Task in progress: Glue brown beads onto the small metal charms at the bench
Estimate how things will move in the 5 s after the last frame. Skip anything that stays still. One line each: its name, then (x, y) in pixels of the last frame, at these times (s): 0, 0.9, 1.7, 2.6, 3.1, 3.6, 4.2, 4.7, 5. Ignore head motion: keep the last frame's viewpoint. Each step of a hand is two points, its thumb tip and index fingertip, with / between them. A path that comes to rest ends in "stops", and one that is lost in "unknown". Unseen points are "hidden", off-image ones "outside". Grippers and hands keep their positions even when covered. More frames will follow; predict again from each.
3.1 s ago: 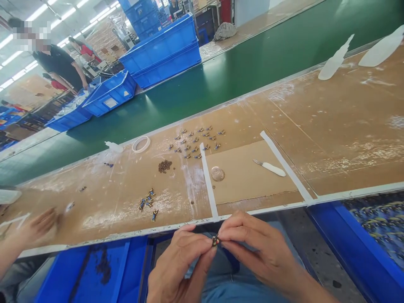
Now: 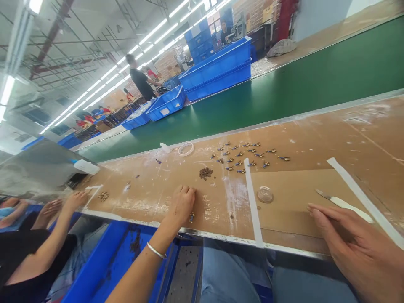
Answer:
small blue and gold metal charm: hidden (243, 188) (187, 184) (168, 161) stops
small blue and gold metal charm: hidden hidden hidden hidden (188, 202) (196, 193) (255, 187) (266, 184) (272, 185)
left hand: (193, 194)/(197, 196) (249, 189)/(245, 185) (191, 185)/(186, 184) (159, 167)/(158, 166) (187, 208)/(192, 205) (198, 193)/(197, 193) (257, 190)/(251, 186) (262, 185)/(261, 185) (267, 183)/(269, 186)
right hand: (314, 214)/(311, 208) (326, 208)/(319, 202) unknown

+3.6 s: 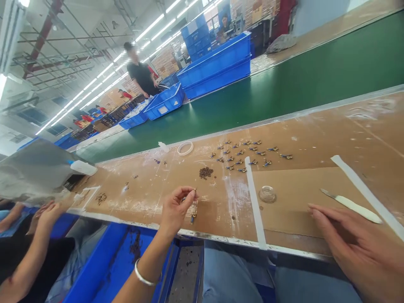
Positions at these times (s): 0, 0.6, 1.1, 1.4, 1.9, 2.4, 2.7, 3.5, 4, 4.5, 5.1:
small blue and gold metal charm: (195, 194) (257, 188) (268, 183) (274, 185) (276, 185) (230, 211) (235, 212) (237, 213) (238, 212) (240, 213) (267, 250)
left hand: (197, 194)/(196, 194) (258, 191)/(253, 186) (263, 185)/(263, 184) (268, 183)/(271, 186) (272, 183)/(275, 187) (227, 212)/(225, 212) (231, 215)/(233, 216) (232, 214)/(236, 216) (235, 214)/(239, 216) (237, 215)/(241, 218) (257, 252)/(253, 245)

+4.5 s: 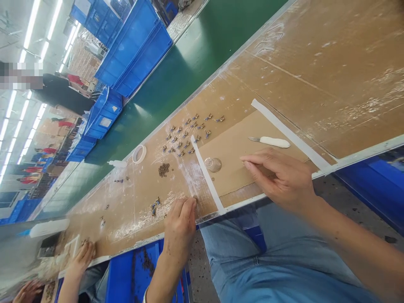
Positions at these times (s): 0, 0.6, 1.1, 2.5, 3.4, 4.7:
small blue and gold metal charm: (195, 199) (204, 231) (207, 246) hidden hidden hidden
pinch of brown beads: hidden hidden hidden hidden (164, 173) (185, 200)
left hand: (192, 202)/(198, 202) (200, 235)/(199, 229) (199, 254)/(206, 257) (142, 164)/(144, 168) (163, 177)/(169, 175) (178, 208)/(184, 204)
right hand: (249, 163)/(240, 161) (218, 230)/(210, 231) (222, 246)/(210, 248) (246, 172)/(243, 163) (242, 170)/(242, 163) (245, 168)/(242, 164)

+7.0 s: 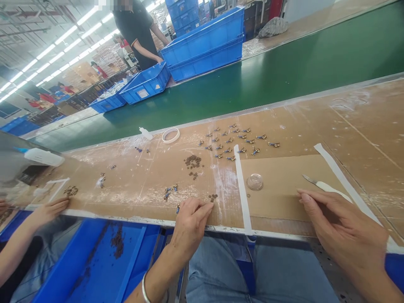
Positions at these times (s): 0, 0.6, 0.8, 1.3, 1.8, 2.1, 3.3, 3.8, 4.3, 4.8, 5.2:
small blue and gold metal charm: hidden hidden hidden hidden hidden hidden (183, 196) (229, 180) (260, 173) (265, 174) (260, 171)
left hand: (207, 207)/(215, 204) (213, 193)/(215, 196) (212, 192)/(213, 196) (207, 201)/(211, 203) (218, 196)/(219, 201) (220, 207)/(224, 204) (183, 200)/(184, 195) (229, 179)/(224, 178) (256, 174)/(256, 177) (263, 172)/(261, 175) (255, 171)/(254, 175)

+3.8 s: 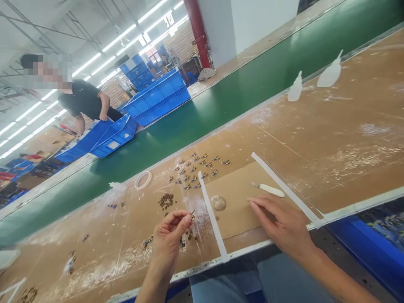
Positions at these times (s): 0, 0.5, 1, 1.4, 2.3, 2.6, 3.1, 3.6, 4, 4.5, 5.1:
small blue and gold metal charm: (192, 216) (215, 199) (220, 198) (213, 198) (188, 237) (189, 237) (189, 236) (190, 235) (181, 221) (170, 177) hidden
left hand: (190, 216)/(189, 214) (211, 202)/(213, 204) (217, 197)/(218, 199) (208, 201)/(210, 204) (183, 242)/(186, 243) (184, 240)/(187, 241) (185, 239)/(188, 242) (187, 238)/(191, 241) (178, 223)/(179, 222) (169, 170)/(168, 171) (154, 235)/(157, 236)

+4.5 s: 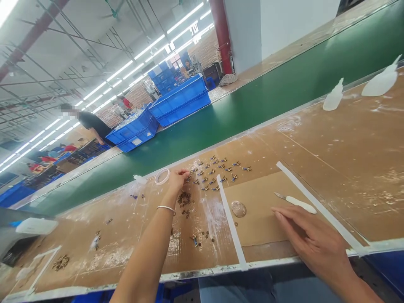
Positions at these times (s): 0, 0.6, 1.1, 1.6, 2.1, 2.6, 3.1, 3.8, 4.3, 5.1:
small blue and gold metal charm: hidden (172, 234) (192, 237) (191, 231) (207, 218) (232, 204) (243, 200) (213, 234) stops
left hand: (189, 168)/(188, 169) (173, 228)/(175, 229) (189, 240)/(193, 234) (188, 235)/(190, 228) (206, 223)/(203, 218) (228, 207)/(230, 207) (240, 200)/(240, 203) (210, 237)/(211, 238) (211, 238)/(215, 239) (213, 236)/(217, 239)

